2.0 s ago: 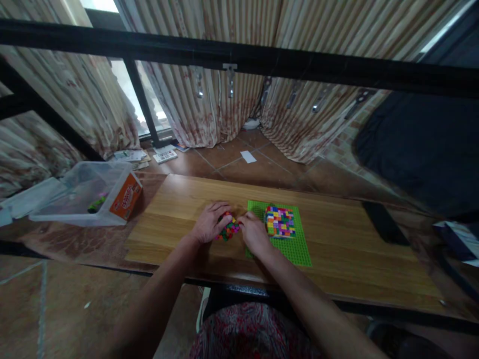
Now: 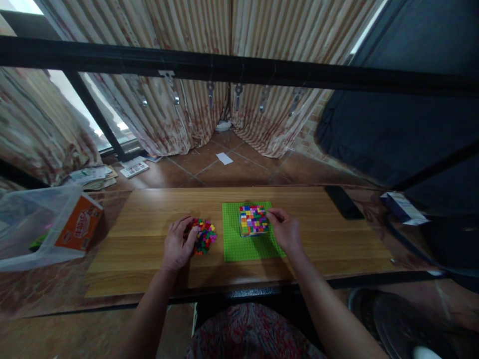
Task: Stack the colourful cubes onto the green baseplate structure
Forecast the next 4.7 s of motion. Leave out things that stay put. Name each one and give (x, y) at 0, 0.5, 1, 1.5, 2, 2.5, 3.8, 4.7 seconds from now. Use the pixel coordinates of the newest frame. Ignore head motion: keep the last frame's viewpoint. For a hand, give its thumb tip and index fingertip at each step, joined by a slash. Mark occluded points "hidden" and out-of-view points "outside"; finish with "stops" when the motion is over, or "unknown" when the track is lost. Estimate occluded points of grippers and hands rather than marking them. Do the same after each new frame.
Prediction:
small toy cube: hidden hidden hidden hidden hidden (205, 224) (263, 214) (263, 212)
right hand: (268, 214)/(266, 213) (262, 211)/(262, 212) (261, 211)/(261, 212) (259, 213)/(255, 212) (211, 222)/(207, 224) (207, 224)/(205, 226) (262, 213)/(264, 213) (263, 212)/(263, 213)

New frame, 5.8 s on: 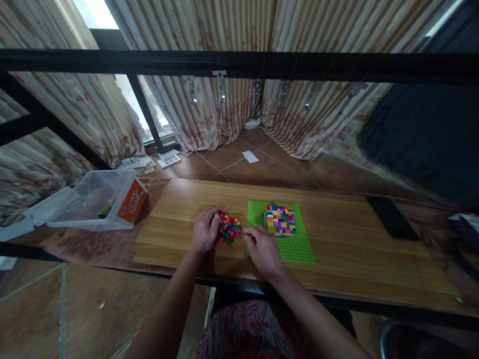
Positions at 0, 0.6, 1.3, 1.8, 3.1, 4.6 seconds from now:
small yellow cube: (239, 222) (239, 222) (236, 220) (261, 230) (275, 216) hidden
right hand: (247, 236)/(239, 235) (240, 232)/(237, 232) (238, 225)/(236, 227) (265, 234)/(256, 231) (278, 217)/(274, 217) (239, 224)/(231, 223)

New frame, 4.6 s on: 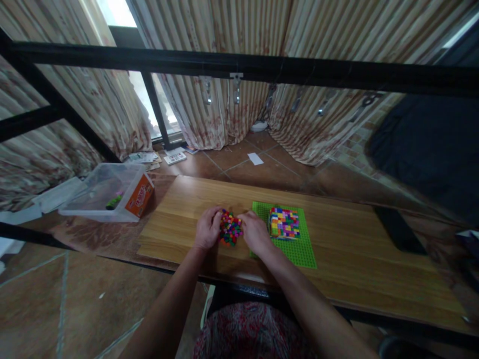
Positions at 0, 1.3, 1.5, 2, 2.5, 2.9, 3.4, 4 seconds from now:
small orange-yellow cube: hidden (235, 227) (252, 230) (288, 224) (283, 220) (282, 220) (283, 217) hidden
left hand: (220, 213)/(223, 210) (227, 221)/(228, 223) (226, 219)/(226, 221) (226, 219)/(225, 219) (225, 219)/(225, 219) (226, 219)/(226, 219) (226, 219)/(225, 219) (223, 216)/(223, 217)
right hand: (243, 224)/(234, 223) (237, 228)/(234, 231) (253, 232)/(248, 231) (290, 226)/(285, 225) (283, 222)/(282, 220) (283, 221)/(284, 217) (284, 217)/(284, 214) (289, 216)/(287, 213)

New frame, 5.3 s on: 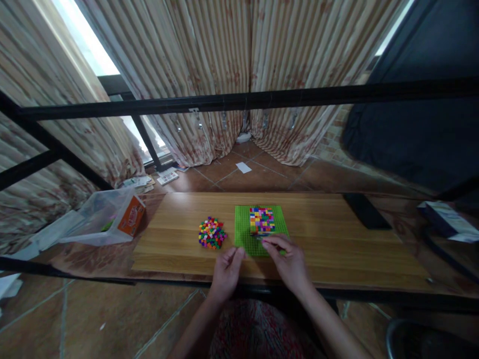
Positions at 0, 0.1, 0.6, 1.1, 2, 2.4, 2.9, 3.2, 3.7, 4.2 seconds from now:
small red cube: hidden hidden hidden hidden hidden hidden hidden (228, 237) (232, 240) (268, 221)
left hand: (244, 250)/(246, 261) (231, 249)/(232, 255) (205, 241)/(204, 241) stops
right hand: (265, 243)/(261, 243) (270, 234)/(266, 233) (263, 219)/(259, 221) (261, 219)/(261, 223) (264, 216)/(268, 214) (264, 216)/(267, 214) (242, 230)/(237, 230) (229, 239)/(224, 239) (234, 239)/(231, 243) (268, 221)/(266, 222)

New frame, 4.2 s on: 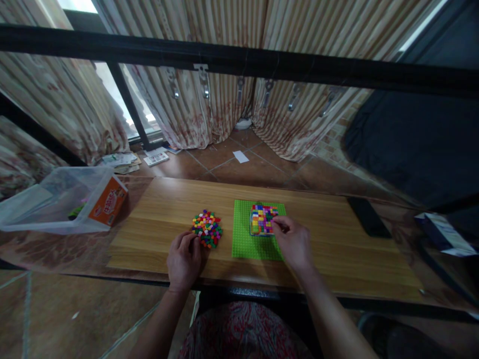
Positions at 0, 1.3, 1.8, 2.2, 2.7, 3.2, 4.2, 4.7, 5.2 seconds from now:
small green cube: hidden hidden hidden hidden (214, 245) (241, 244) (268, 217) stops
right hand: (273, 222)/(270, 222) (269, 216)/(272, 219) (267, 215)/(271, 220) (244, 240)/(241, 243) (216, 249)/(214, 251) (243, 245)/(239, 247) (271, 221)/(269, 218) (270, 213)/(272, 208) (269, 214)/(272, 208)

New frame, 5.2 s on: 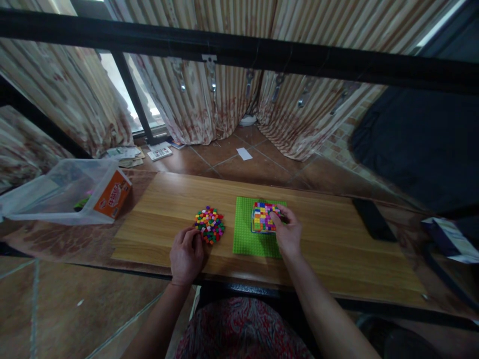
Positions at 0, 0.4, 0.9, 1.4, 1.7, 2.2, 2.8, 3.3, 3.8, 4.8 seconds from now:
small plastic cube: hidden hidden hidden hidden (213, 243) (228, 238) (276, 218) (276, 213) (275, 213) hidden
right hand: (273, 213)/(276, 207) (285, 211)/(284, 206) (220, 249)/(215, 249) (214, 247)/(213, 250) (216, 248)/(213, 250) (231, 240)/(225, 241) (277, 218)/(276, 218) (275, 217)/(277, 213) (273, 217)/(277, 212) (270, 229)/(266, 225)

